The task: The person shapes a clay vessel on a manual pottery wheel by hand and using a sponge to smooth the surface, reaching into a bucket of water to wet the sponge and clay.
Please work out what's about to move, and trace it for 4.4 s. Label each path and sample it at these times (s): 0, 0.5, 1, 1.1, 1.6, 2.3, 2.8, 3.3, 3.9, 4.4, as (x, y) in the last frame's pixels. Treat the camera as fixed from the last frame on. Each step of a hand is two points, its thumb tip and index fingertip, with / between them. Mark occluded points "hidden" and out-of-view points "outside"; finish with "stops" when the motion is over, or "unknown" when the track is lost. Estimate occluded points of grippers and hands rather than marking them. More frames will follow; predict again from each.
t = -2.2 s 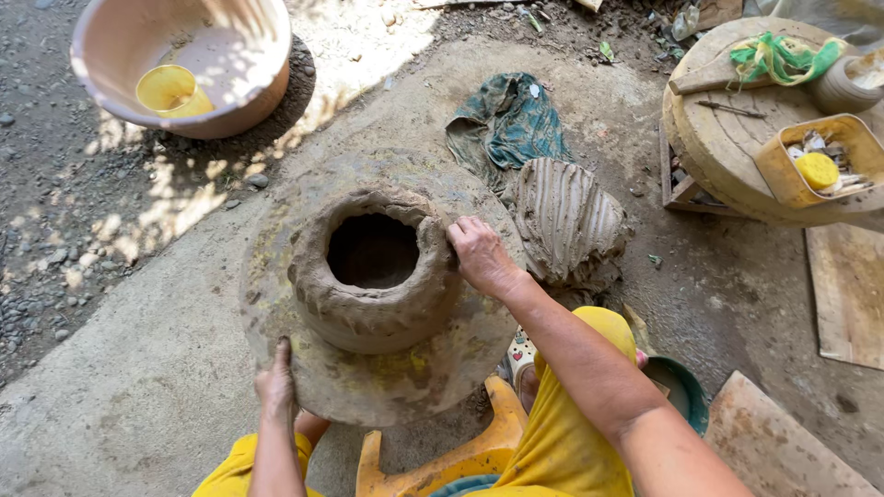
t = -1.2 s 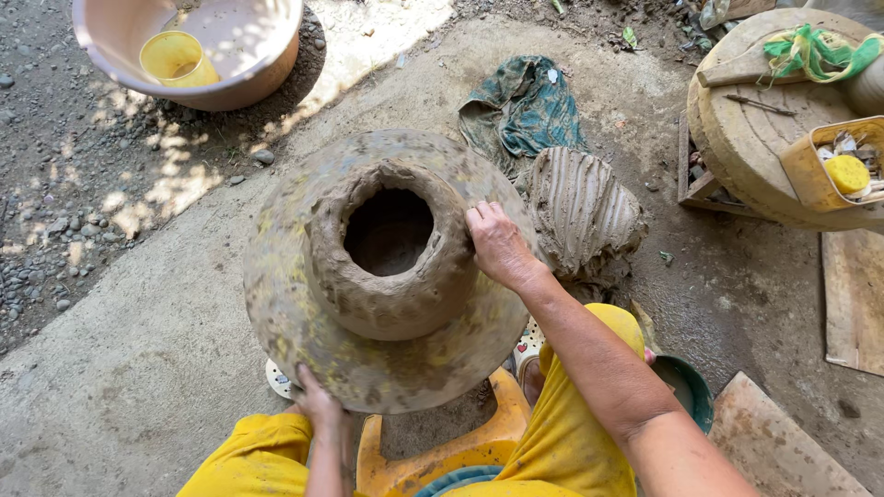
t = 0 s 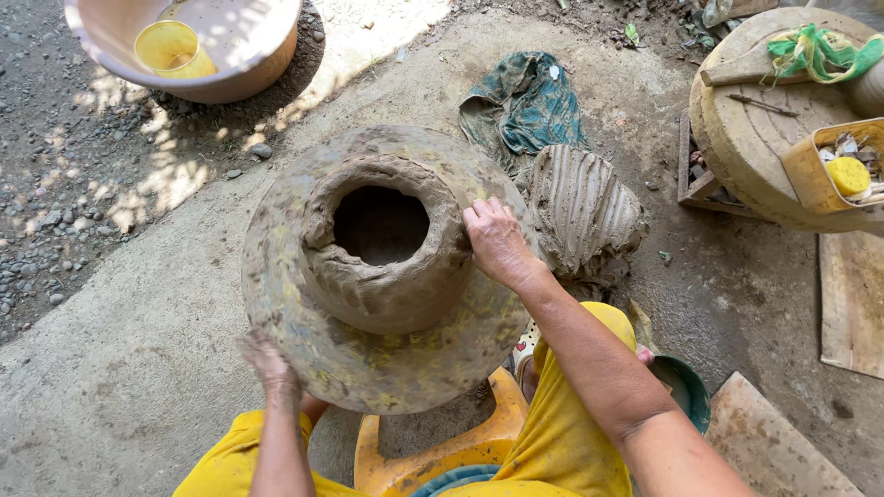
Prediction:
round pottery wheel: (388, 269) (390, 264) (391, 263) (392, 261) (389, 259) (383, 255) (392, 240) (402, 290) stops
small clay scrap: hidden hidden hidden hidden hidden (459, 304) (638, 152) (604, 212) stops
left hand: (251, 327)/(233, 339) (319, 370)/(295, 388) (299, 364)/(280, 370) (305, 364)/(285, 371) (299, 344)/(269, 356) (325, 364)/(307, 372) (306, 328)/(281, 332) (382, 329)/(316, 319) (410, 339)/(342, 320) (409, 329)/(328, 316)
right hand: (483, 240)/(470, 221) (479, 246)/(468, 227) (477, 247)/(467, 227) (477, 248)/(466, 227) (477, 251)/(467, 227) (471, 329)/(439, 308) (677, 213)/(678, 137) (472, 277)/(454, 269) (415, 299)/(414, 295) (358, 279)/(349, 259)

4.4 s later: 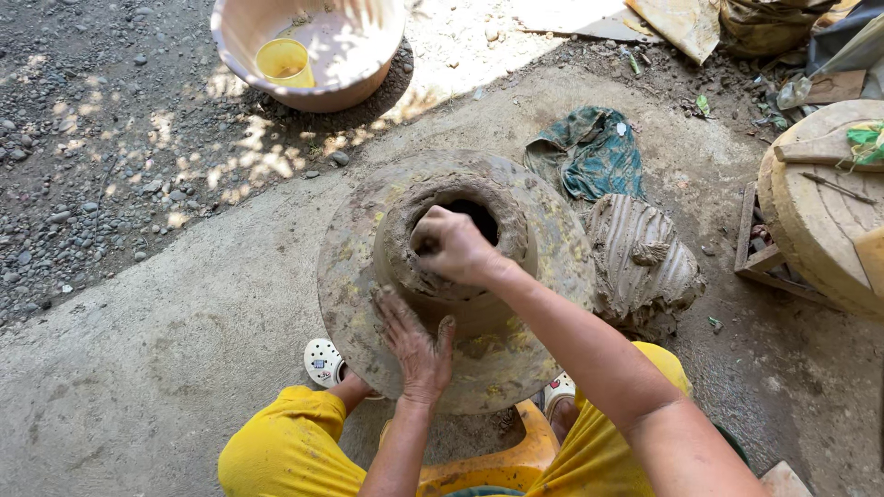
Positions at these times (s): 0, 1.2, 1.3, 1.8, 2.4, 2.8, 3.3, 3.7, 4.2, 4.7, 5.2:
clay vessel: (454, 251) (459, 257) (459, 256) (454, 263) (476, 252) (460, 251) (462, 247) (466, 244) (461, 246) (458, 249) (456, 251)
left hand: (457, 319)/(386, 294) (470, 309)/(400, 271) (469, 309)/(399, 271) (377, 272)/(367, 243) (446, 227)/(411, 169) (479, 206)/(511, 140) (477, 202)/(500, 131) (488, 186)/(519, 129) (475, 175)/(513, 137) (486, 178)/(512, 144) (482, 182)/(513, 144)
right hand: (422, 262)/(419, 242) (413, 224)/(409, 214) (412, 218)/(404, 204) (446, 247)/(423, 223) (563, 303)/(564, 281) (558, 323)/(557, 318) (551, 346)/(549, 345) (531, 341)/(522, 335) (552, 318)/(549, 316) (518, 342)/(518, 331) (545, 304)/(542, 307)

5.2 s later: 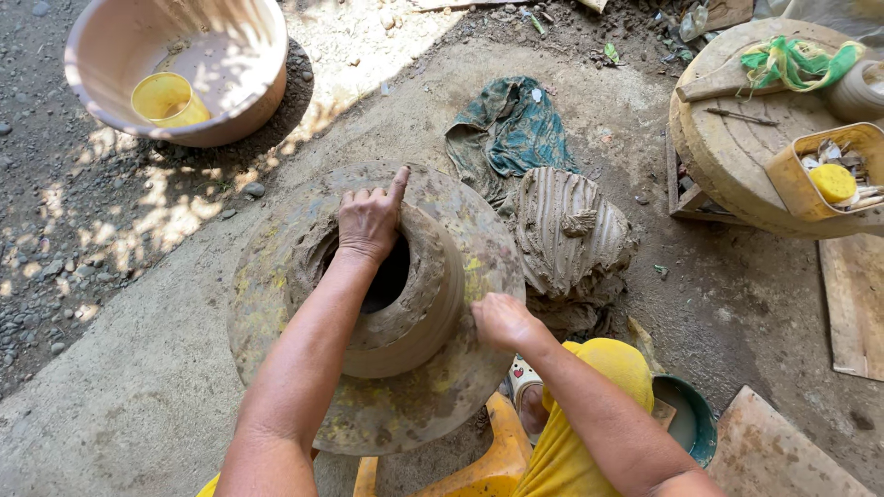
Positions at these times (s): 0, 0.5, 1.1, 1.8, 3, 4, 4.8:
left hand: (387, 206)/(405, 160) (390, 219)/(399, 163) (388, 223)/(394, 169) (386, 224)/(402, 166) (377, 229)/(379, 160) (389, 199)/(411, 160) (379, 209)/(400, 158)
right hand: (484, 316)/(484, 317) (486, 323)/(486, 318) (480, 340)/(477, 333) (486, 318)/(484, 313) (469, 330)/(483, 313) (466, 330)/(466, 326) (477, 317)/(481, 321)

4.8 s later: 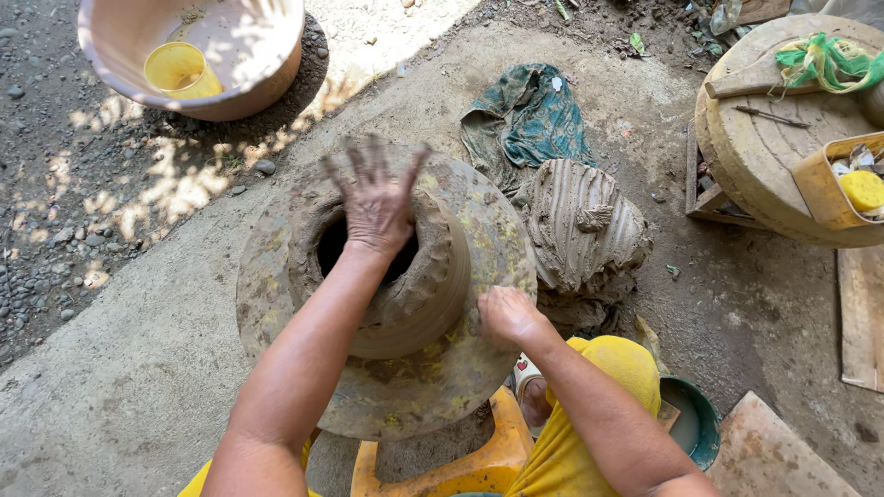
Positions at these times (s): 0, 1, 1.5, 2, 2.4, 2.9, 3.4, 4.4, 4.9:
round pottery wheel: (385, 293) (385, 290) (387, 291) (385, 288) (385, 287) (387, 288) (413, 287) (413, 287) (390, 291)
clay vessel: (378, 269) (382, 265) (385, 267) (385, 264) (384, 266) (390, 268) (411, 267) (411, 267) (388, 272)
left hand: (393, 194)/(419, 143) (403, 205)/(413, 143) (413, 205)/(422, 147) (409, 201)/(426, 136) (417, 196)/(442, 153) (374, 212)/(402, 135) (442, 330)/(379, 132) (352, 212)/(267, 148) (277, 296)/(241, 297)
right hand: (488, 308)/(491, 313) (464, 332)/(479, 311) (481, 310)/(483, 304) (492, 301)/(496, 293) (497, 305)/(496, 303) (494, 289)/(511, 265) (588, 195)/(592, 188) (570, 267)/(565, 245) (443, 203)/(441, 191)

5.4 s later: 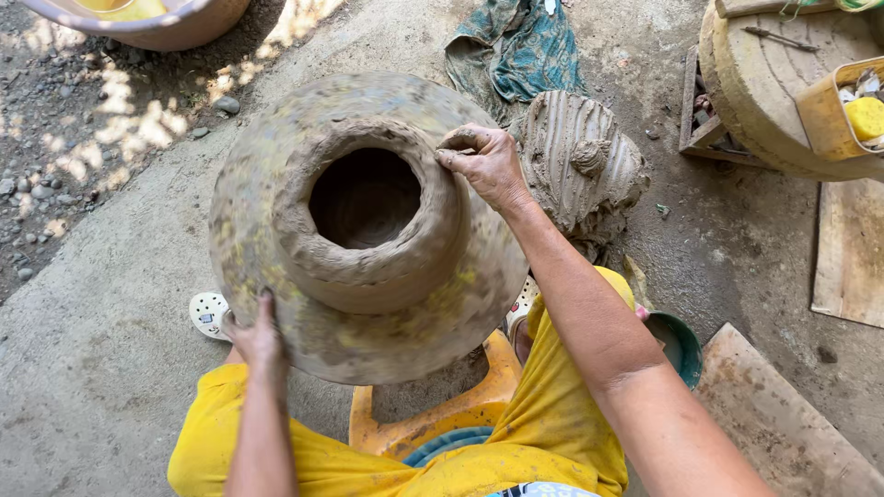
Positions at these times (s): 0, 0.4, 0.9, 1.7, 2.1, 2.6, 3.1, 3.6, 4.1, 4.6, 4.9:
round pottery wheel: (369, 229) (364, 235) (371, 234) (370, 232) (368, 231) (368, 237) (365, 244) (361, 246) (359, 252) (361, 243) (360, 243)
clay vessel: (370, 214) (365, 215) (368, 213) (361, 219) (365, 221) (366, 225) (351, 239) (351, 239) (341, 233) (336, 229) (331, 233)
left hand: (268, 296)/(242, 306) (442, 377)/(443, 383) (462, 388)/(456, 387) (465, 394)/(457, 382) (465, 400)/(456, 381) (427, 409)/(427, 390) (241, 320)/(214, 329) (283, 351)/(251, 364) (267, 319)/(207, 332) (287, 326)/(237, 350) (286, 326)/(239, 347)
right hand: (440, 158)/(441, 150) (434, 164)/(435, 155) (434, 159)/(435, 150) (427, 177)/(427, 167) (429, 173)/(431, 162) (440, 180)/(440, 166) (451, 279)/(443, 277) (446, 209)/(434, 193) (303, 180)/(287, 168) (279, 237)/(268, 224) (334, 234)/(311, 227)

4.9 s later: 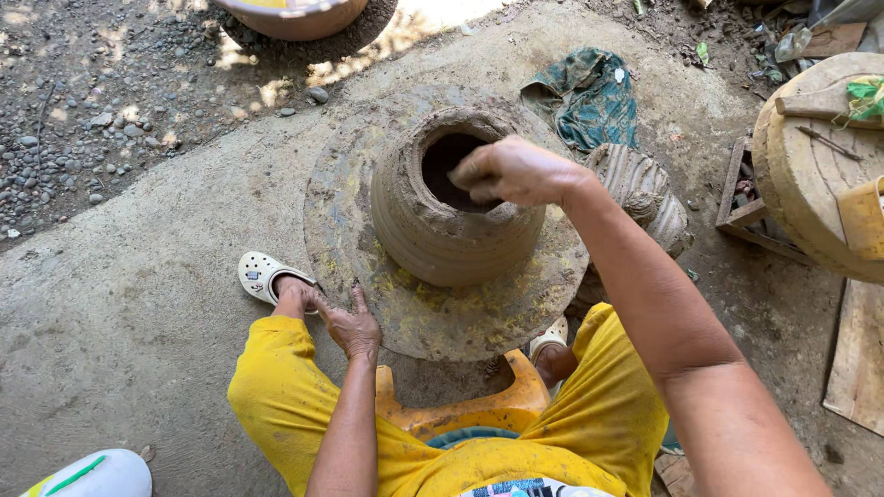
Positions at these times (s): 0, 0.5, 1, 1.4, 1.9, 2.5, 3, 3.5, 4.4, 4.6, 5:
round pottery wheel: (446, 225) (449, 219) (453, 220) (457, 223) (450, 231) (413, 221) (410, 227) (453, 260) (432, 245) stops
clay vessel: (457, 197) (460, 189) (466, 192) (473, 195) (472, 205) (485, 217) (485, 217) (485, 217) (446, 227) (445, 223) (444, 216)
flat brown rectangular scraper: hidden hidden hidden hidden (713, 405) (669, 419) (695, 440) (695, 440) hidden hidden hidden
left hand: (358, 285)/(307, 295) (360, 283)/(311, 295) (357, 277)/(309, 287) (359, 276)/(307, 286) (344, 276)/(302, 270) (367, 275)/(337, 268) (339, 295)/(319, 294) (303, 244)/(289, 248) (479, 410)/(474, 404) (481, 419)/(477, 409) (485, 428)/(481, 410)
right hand: (467, 196)/(448, 186) (397, 192)/(403, 178) (511, 251)/(495, 249) (419, 195)/(413, 195) (568, 271)/(533, 264) (674, 415)/(680, 415) (662, 414)/(659, 409) (714, 316)/(698, 276) (494, 182)/(503, 125) stops

